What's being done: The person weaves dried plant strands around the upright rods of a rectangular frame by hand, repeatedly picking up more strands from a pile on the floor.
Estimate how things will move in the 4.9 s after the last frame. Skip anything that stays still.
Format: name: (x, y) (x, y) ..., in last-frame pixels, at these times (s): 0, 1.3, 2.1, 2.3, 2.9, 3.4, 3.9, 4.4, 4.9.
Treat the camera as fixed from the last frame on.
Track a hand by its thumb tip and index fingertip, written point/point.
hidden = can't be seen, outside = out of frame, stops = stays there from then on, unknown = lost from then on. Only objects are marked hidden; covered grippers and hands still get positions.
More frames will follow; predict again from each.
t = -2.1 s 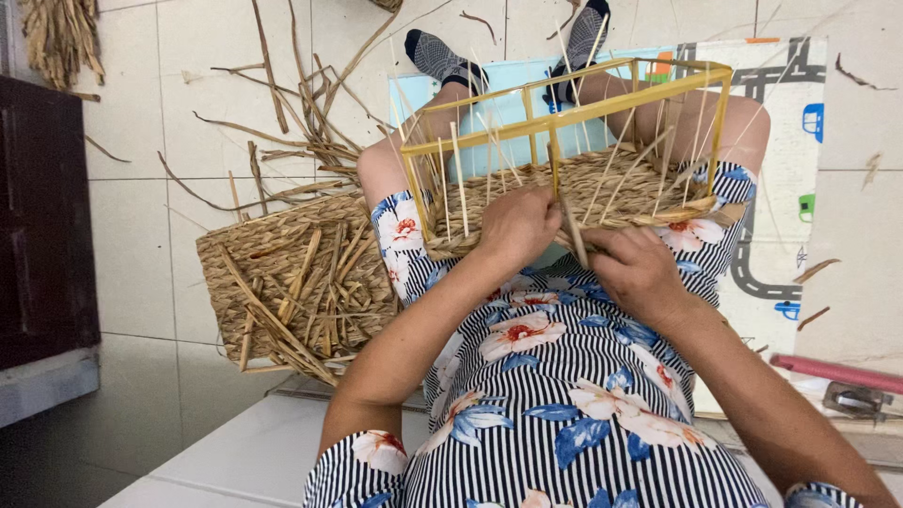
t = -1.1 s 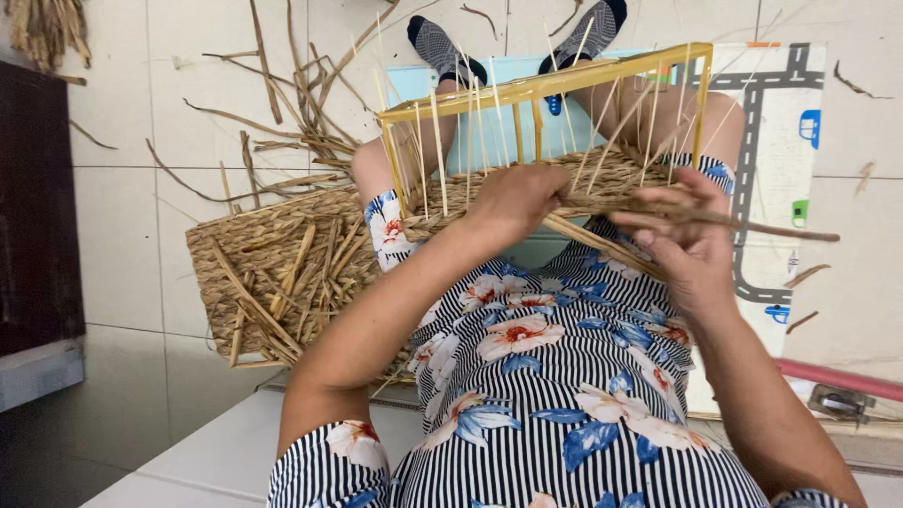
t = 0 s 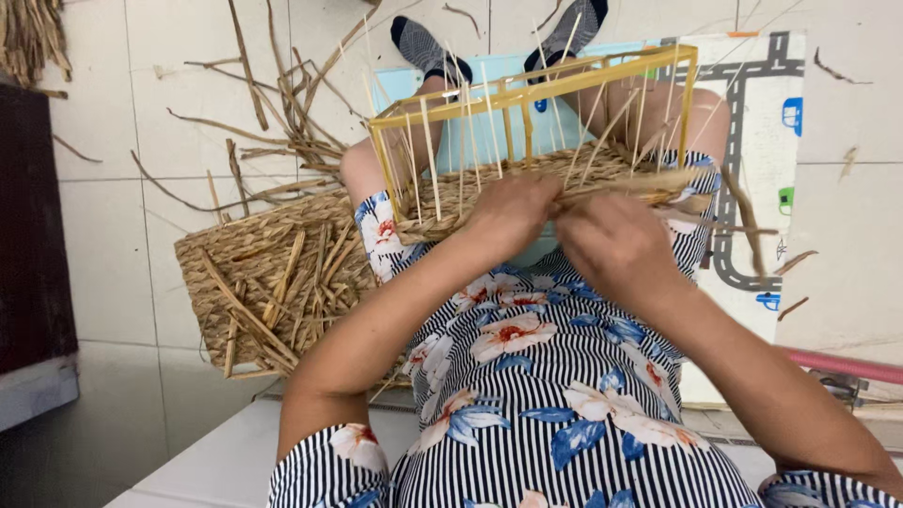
rectangular yellow basket frame with upright rods and woven base: (536, 148) (512, 148) (517, 145) (514, 149) (520, 158) (540, 143) (520, 145) (511, 140) (508, 142)
long dried plant strand: hidden hidden hidden hidden hidden hidden hidden (262, 297) (218, 288)
left hand: (555, 205)/(551, 200) (530, 192)/(519, 174) (552, 195)/(548, 185) (545, 207)/(545, 194) (563, 215)/(571, 199) (267, 218)/(260, 210) (302, 318)/(298, 316) (249, 356)/(240, 364) (208, 318)/(203, 322)
right hand: (558, 233)/(567, 228) (599, 214)/(610, 210) (576, 215)/(577, 207) (564, 207)/(562, 199) (597, 216)/(598, 203) (672, 211)/(686, 213) (668, 205)/(676, 207) (675, 206)/(682, 207) (656, 212)/(661, 210)

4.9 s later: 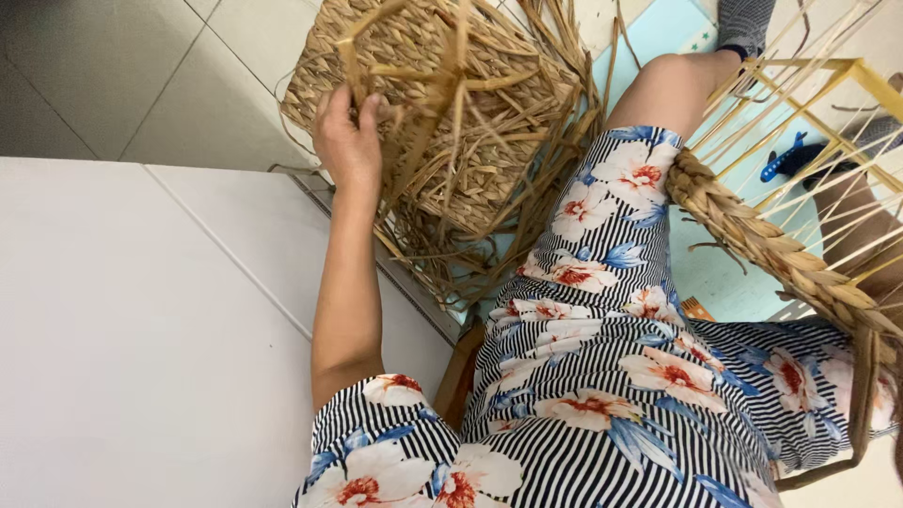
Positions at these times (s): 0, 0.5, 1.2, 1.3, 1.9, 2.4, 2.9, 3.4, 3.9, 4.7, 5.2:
rectangular yellow basket frame with upright rods and woven base: (797, 198) (797, 198) (797, 198) (797, 198) (829, 225) (806, 217) (807, 208) (806, 207) (789, 206) stops
long dried plant strand: (409, 78) (374, 179) (779, 334) (846, 356) outside outside outside outside (858, 418) outside outside
left hand: (376, 98)/(365, 96) (527, 166)/(555, 164) (604, 166)/(627, 161) (679, 214)/(703, 214) (865, 324)/(896, 296) (829, 322)/(847, 324) (849, 316)/(867, 312) (862, 320)/(867, 309) (860, 317)/(866, 315) (868, 354)/(890, 330) (872, 343)/(867, 327)
right hand: (874, 378)/(873, 378) (770, 340)/(820, 322) (818, 413)/(848, 387) (830, 420)/(875, 394) outside (828, 318)/(848, 323) (815, 390)/(855, 379) outside outside (870, 375)/(900, 384) (899, 345)/(898, 333)

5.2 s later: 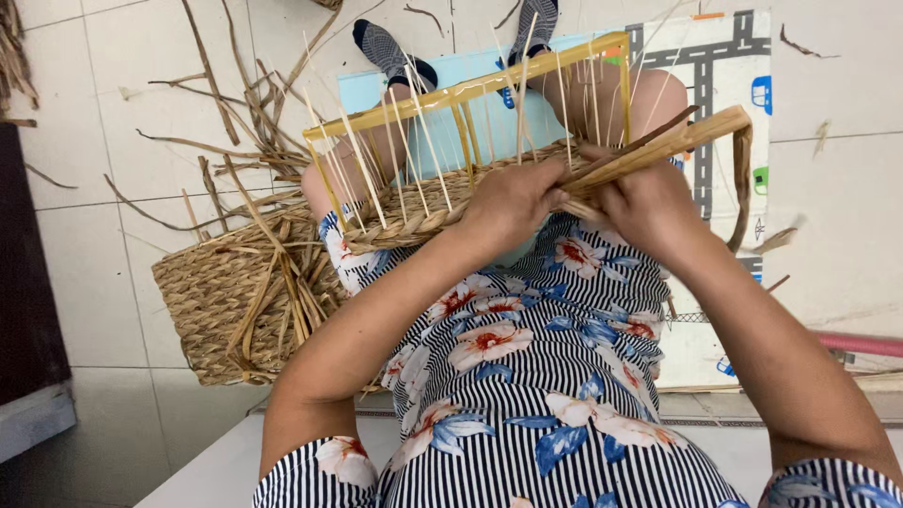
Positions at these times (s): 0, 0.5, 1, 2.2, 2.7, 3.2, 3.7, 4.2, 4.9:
long dried plant strand: (677, 141) (686, 179) hidden (599, 215) (634, 225) (745, 184) (747, 77) (691, 36) (550, 37)
left hand: (569, 193)/(557, 186) (568, 185)/(569, 178) (575, 179)/(581, 164) (583, 173)/(576, 166) (594, 164)/(585, 166) (602, 178)/(590, 168) (603, 163)/(599, 157) (593, 166)/(596, 162) (603, 169)/(601, 169)
right hand: (588, 176)/(581, 168) (608, 195)/(592, 188) (602, 190)/(613, 169) (637, 149)/(611, 178) (634, 180)/(646, 179) (628, 202)/(639, 194) (640, 184)/(649, 162) (608, 120)/(619, 114) (637, 147)/(642, 141)

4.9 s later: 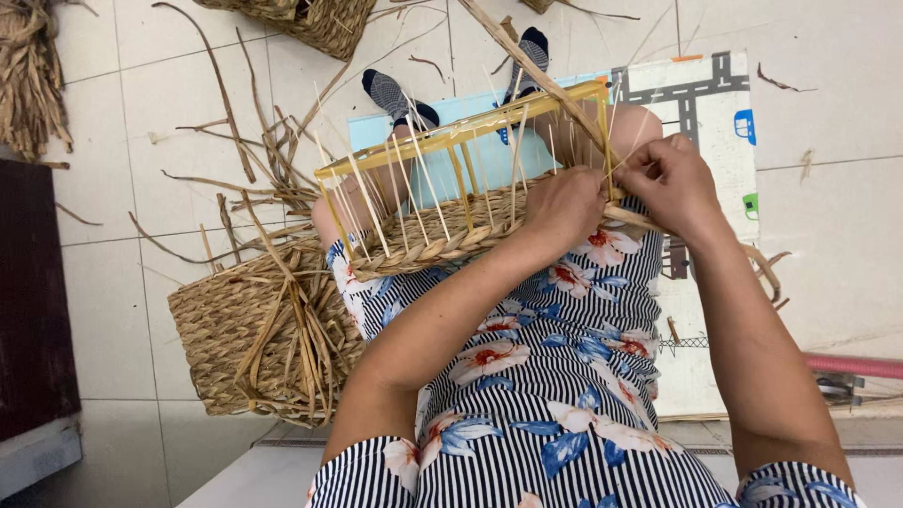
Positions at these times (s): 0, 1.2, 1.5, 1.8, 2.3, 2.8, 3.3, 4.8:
rectangular yellow basket frame with upright rods and woven base: (468, 178) (468, 181) (465, 181) (470, 182) (457, 190) (470, 148) (489, 197) (506, 196)
long dried plant strand: (543, 78) (716, 179) (690, 157) (749, 172) (720, 203) (656, 49) (536, 211) hidden
left hand: (597, 198)/(595, 197) (604, 194)/(598, 197) (598, 193)/(595, 194) (598, 162)/(600, 141) (618, 203)/(619, 194) (570, 102)/(567, 91) (411, 257)/(420, 254) (442, 277)/(441, 270)
right hand: (630, 176)/(634, 171) (792, 167)/(757, 155) (652, 175)/(642, 190) (645, 186)/(647, 186) (651, 242)/(650, 236) (664, 174)/(663, 178) (588, 230)/(587, 208) (452, 279)/(445, 264)

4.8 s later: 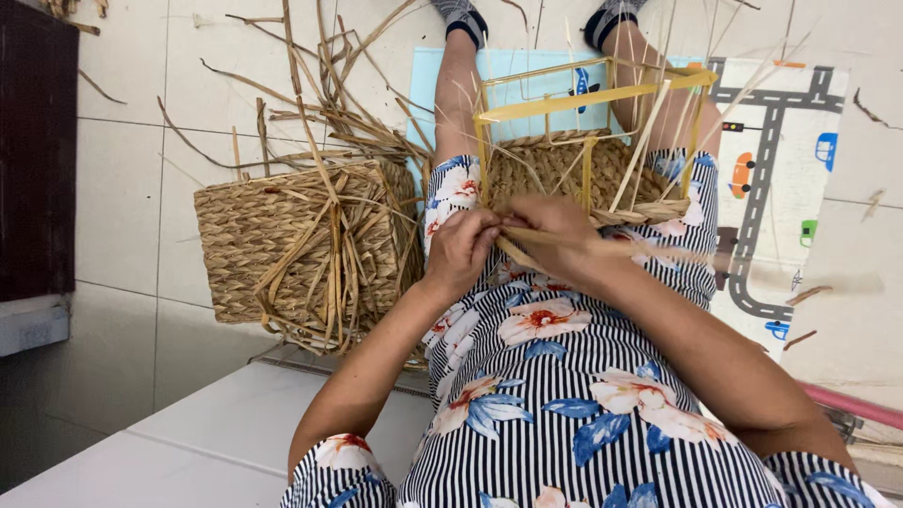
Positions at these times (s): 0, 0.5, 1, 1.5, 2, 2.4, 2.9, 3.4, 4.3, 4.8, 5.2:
left hand: (496, 228)/(495, 220) (497, 223)/(504, 216) (510, 206)/(500, 193) (523, 219)/(526, 208) (514, 225)/(517, 215) (515, 220)/(522, 205) (527, 221)/(524, 215) (515, 195)/(516, 184) (533, 226)/(536, 221) (536, 215)/(535, 212) (528, 219)/(535, 212)
right hand: (506, 231)/(500, 216) (584, 220)/(582, 199) (597, 236)/(603, 226) (580, 215)/(578, 196) (557, 218)/(542, 234) (560, 242)/(545, 231) (572, 222)/(573, 190) (595, 232)/(597, 221) (554, 221)/(545, 208) (582, 233)/(561, 238) (593, 232)/(581, 217)

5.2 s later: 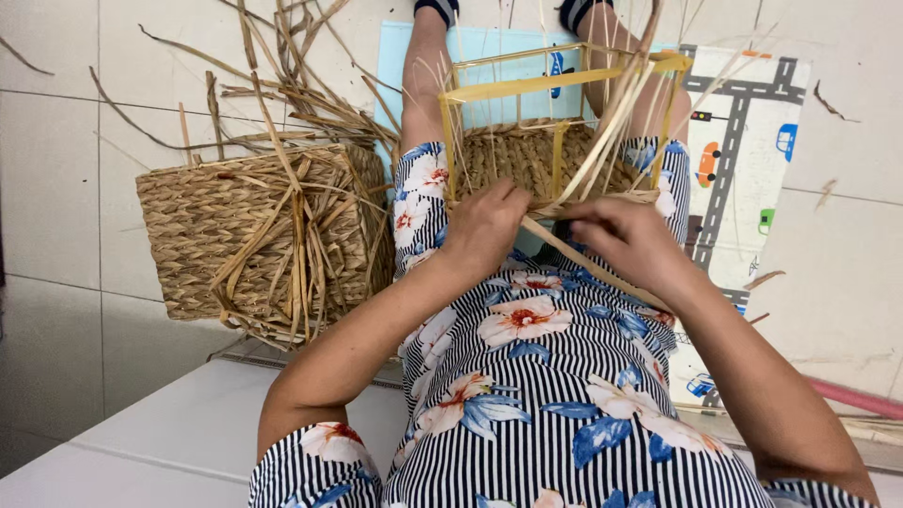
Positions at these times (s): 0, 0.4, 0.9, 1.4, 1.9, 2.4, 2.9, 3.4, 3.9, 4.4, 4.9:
left hand: (514, 210)/(521, 203) (517, 215)/(524, 207) (527, 203)/(512, 216) (530, 206)/(517, 214) (530, 197)/(527, 187) (542, 200)/(537, 195) (543, 200)/(548, 199) (546, 212)/(543, 218) (547, 208)/(541, 211) (539, 209)/(540, 201) (569, 201)/(578, 192)
right hand: (580, 225)/(569, 210) (586, 206)/(573, 174) (614, 208)/(601, 189) (599, 251)/(604, 242) (584, 249)/(594, 243) (576, 194)/(569, 188) (570, 168)/(571, 155) (600, 237)/(618, 228) (630, 211)/(640, 212) (590, 196)/(596, 188) (750, 223)/(755, 227)

